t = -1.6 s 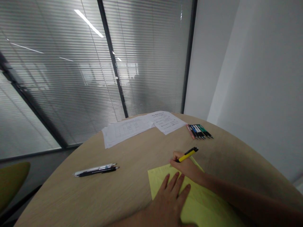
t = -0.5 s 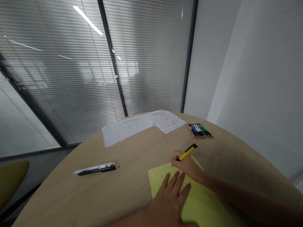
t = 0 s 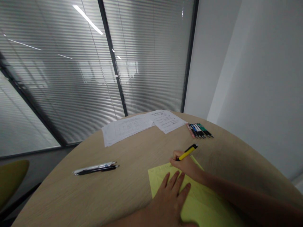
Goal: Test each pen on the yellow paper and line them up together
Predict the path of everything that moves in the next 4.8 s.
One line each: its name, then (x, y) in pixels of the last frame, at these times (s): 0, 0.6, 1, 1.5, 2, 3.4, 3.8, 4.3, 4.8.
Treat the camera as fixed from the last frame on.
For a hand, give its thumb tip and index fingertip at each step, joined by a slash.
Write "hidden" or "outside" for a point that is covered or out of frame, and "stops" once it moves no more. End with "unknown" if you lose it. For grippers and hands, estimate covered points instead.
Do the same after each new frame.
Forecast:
yellow pen barrel: (187, 153) (192, 150) (190, 143) (176, 145) (189, 134) (170, 153) (163, 144) stops
black rubber pen grip: (178, 159) (182, 152) (179, 149) (170, 154) (182, 145) hidden (174, 142) (173, 144) (171, 143)
left hand: outside/(192, 186) (191, 215)/(190, 186) (172, 174)/(173, 160) (166, 160)/(166, 167) (160, 161)/(158, 148) (163, 158)/(164, 156) (153, 149)/(154, 153) (153, 151)/(152, 157) (152, 148)/(152, 156)
right hand: (172, 160)/(176, 162) (173, 152)/(176, 154) (177, 140)/(175, 149) (176, 132)/(173, 144) (196, 117)/(194, 131) (171, 157)/(164, 154) (178, 139)/(181, 146) (177, 140)/(181, 147) (176, 141)/(175, 143)

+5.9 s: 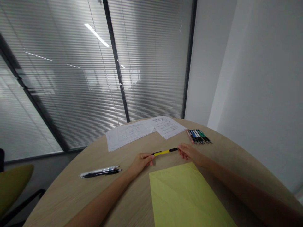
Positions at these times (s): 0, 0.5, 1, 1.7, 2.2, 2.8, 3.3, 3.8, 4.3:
black rubber pen grip: (173, 150) (173, 150) (173, 151) (172, 149) (169, 145) (169, 145) (169, 145) (169, 146) (170, 148)
right hand: (177, 147)/(178, 152) (177, 150)/(178, 150) (177, 148)/(180, 154) (179, 147)/(179, 149) (183, 145)/(182, 144) (185, 147)/(180, 145) (182, 144)/(178, 140) (179, 144)/(176, 144) (180, 146)/(176, 146)

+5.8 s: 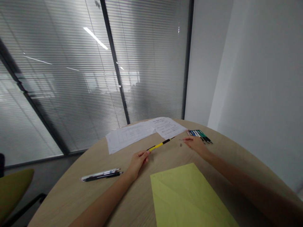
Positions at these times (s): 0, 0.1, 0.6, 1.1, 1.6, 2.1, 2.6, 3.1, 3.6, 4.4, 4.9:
yellow pen barrel: (157, 146) (156, 145) (157, 145) (159, 147) (158, 148) (153, 144) (154, 146) (158, 149) (161, 151) (153, 141) (152, 141)
small pen spring: (181, 140) (180, 142) (175, 146) stops
thin black ink refill: (173, 138) (171, 137) (170, 138) (173, 141) (177, 142) (175, 144) (168, 146) stops
black rubber pen grip: (166, 141) (165, 140) (165, 140) (168, 143) (167, 145) (160, 140) (161, 141) (167, 146) (172, 149) (175, 141) (162, 146)
left hand: (151, 151)/(151, 157) (150, 150)/(151, 155) (150, 150)/(151, 155) (152, 152)/(152, 158) (150, 151)/(150, 158) (147, 149)/(148, 153) (148, 150)/(148, 155) (151, 152)/(150, 159) (153, 153)/(152, 161) (144, 147)/(147, 152) (144, 148)/(146, 151)
right hand: (184, 141)/(183, 141) (183, 143)/(182, 143) (177, 147)/(177, 148) (177, 143)/(174, 140) (184, 141)/(183, 142) (184, 146)/(184, 148) (173, 151)/(173, 152) (176, 143)/(172, 140) (175, 150)/(174, 148) (178, 139)/(175, 138) (164, 145)/(161, 142)

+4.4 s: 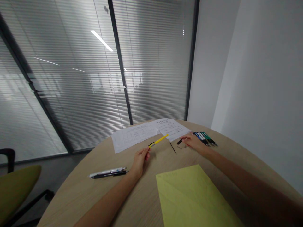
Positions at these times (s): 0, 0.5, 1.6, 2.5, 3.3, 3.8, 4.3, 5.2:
yellow pen barrel: (158, 141) (157, 141) (148, 149) (150, 145) (169, 155) (167, 163) (152, 155) (152, 156)
black rubber pen grip: (179, 142) (167, 146) stops
left hand: (150, 147)/(152, 152) (149, 147)/(151, 151) (141, 145)/(139, 150) (140, 141)/(138, 146) (161, 155)/(157, 158) (160, 167)/(162, 164) (147, 162)/(150, 164) (147, 164)/(150, 164)
right hand: (183, 140)/(179, 139) (168, 146)/(165, 142) (179, 151)/(173, 142) unknown

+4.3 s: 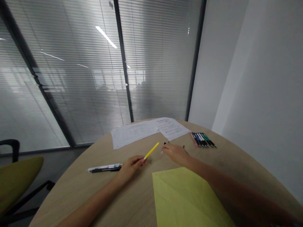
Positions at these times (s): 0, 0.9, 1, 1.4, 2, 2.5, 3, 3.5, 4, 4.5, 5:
yellow pen barrel: (150, 153) (150, 154) (149, 154) (150, 154) (153, 158) (155, 160) (150, 153) (151, 155) (154, 160) (154, 164) (151, 158)
black rubber pen grip: (165, 144) (165, 144) (165, 144) (165, 144) (165, 144) (165, 144) (165, 144) (166, 146) (169, 151) (165, 158) (160, 151)
small white plastic pen insert: (162, 153) (162, 153) (162, 153) (159, 159) (169, 148) hidden hidden hidden hidden hidden hidden
left hand: (144, 159)/(148, 162) (144, 161)/(147, 161) (144, 161)/(147, 161) (144, 161)/(147, 161) (146, 164)/(149, 164) (147, 166)/(150, 164) (144, 161)/(147, 161) (145, 163)/(148, 162) (147, 165)/(150, 165) (148, 168)/(151, 167) (146, 163)/(149, 162)
right hand: (167, 152)/(162, 152) (166, 154)/(163, 154) (161, 156)/(159, 155) (158, 160)/(157, 162) (168, 149)/(167, 149) (166, 154)/(165, 154) (171, 146)/(167, 142) (167, 146)/(164, 144) (171, 151)/(170, 150) (167, 159)/(166, 157) (175, 149)/(176, 152)

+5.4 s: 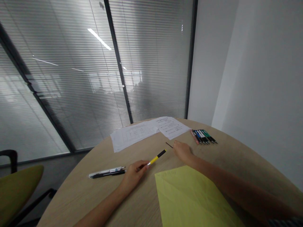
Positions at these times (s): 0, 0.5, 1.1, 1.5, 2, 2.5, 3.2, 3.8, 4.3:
thin black ink refill: (170, 146) (175, 152) (178, 156) (179, 156) (179, 156) (174, 158) (163, 141) (162, 145) (170, 153)
black rubber pen grip: (161, 153) (160, 154) (162, 157) (162, 156) (163, 158) (166, 160) (157, 148) (156, 152) (162, 158)
right hand: (175, 147)/(175, 148) (184, 153)/(182, 155) (187, 154)/(187, 157) (188, 154)/(188, 157) (187, 153)/(188, 156) (177, 155)/(175, 155) (179, 146)/(180, 148) (178, 148)/(176, 148) (182, 147)/(179, 149)

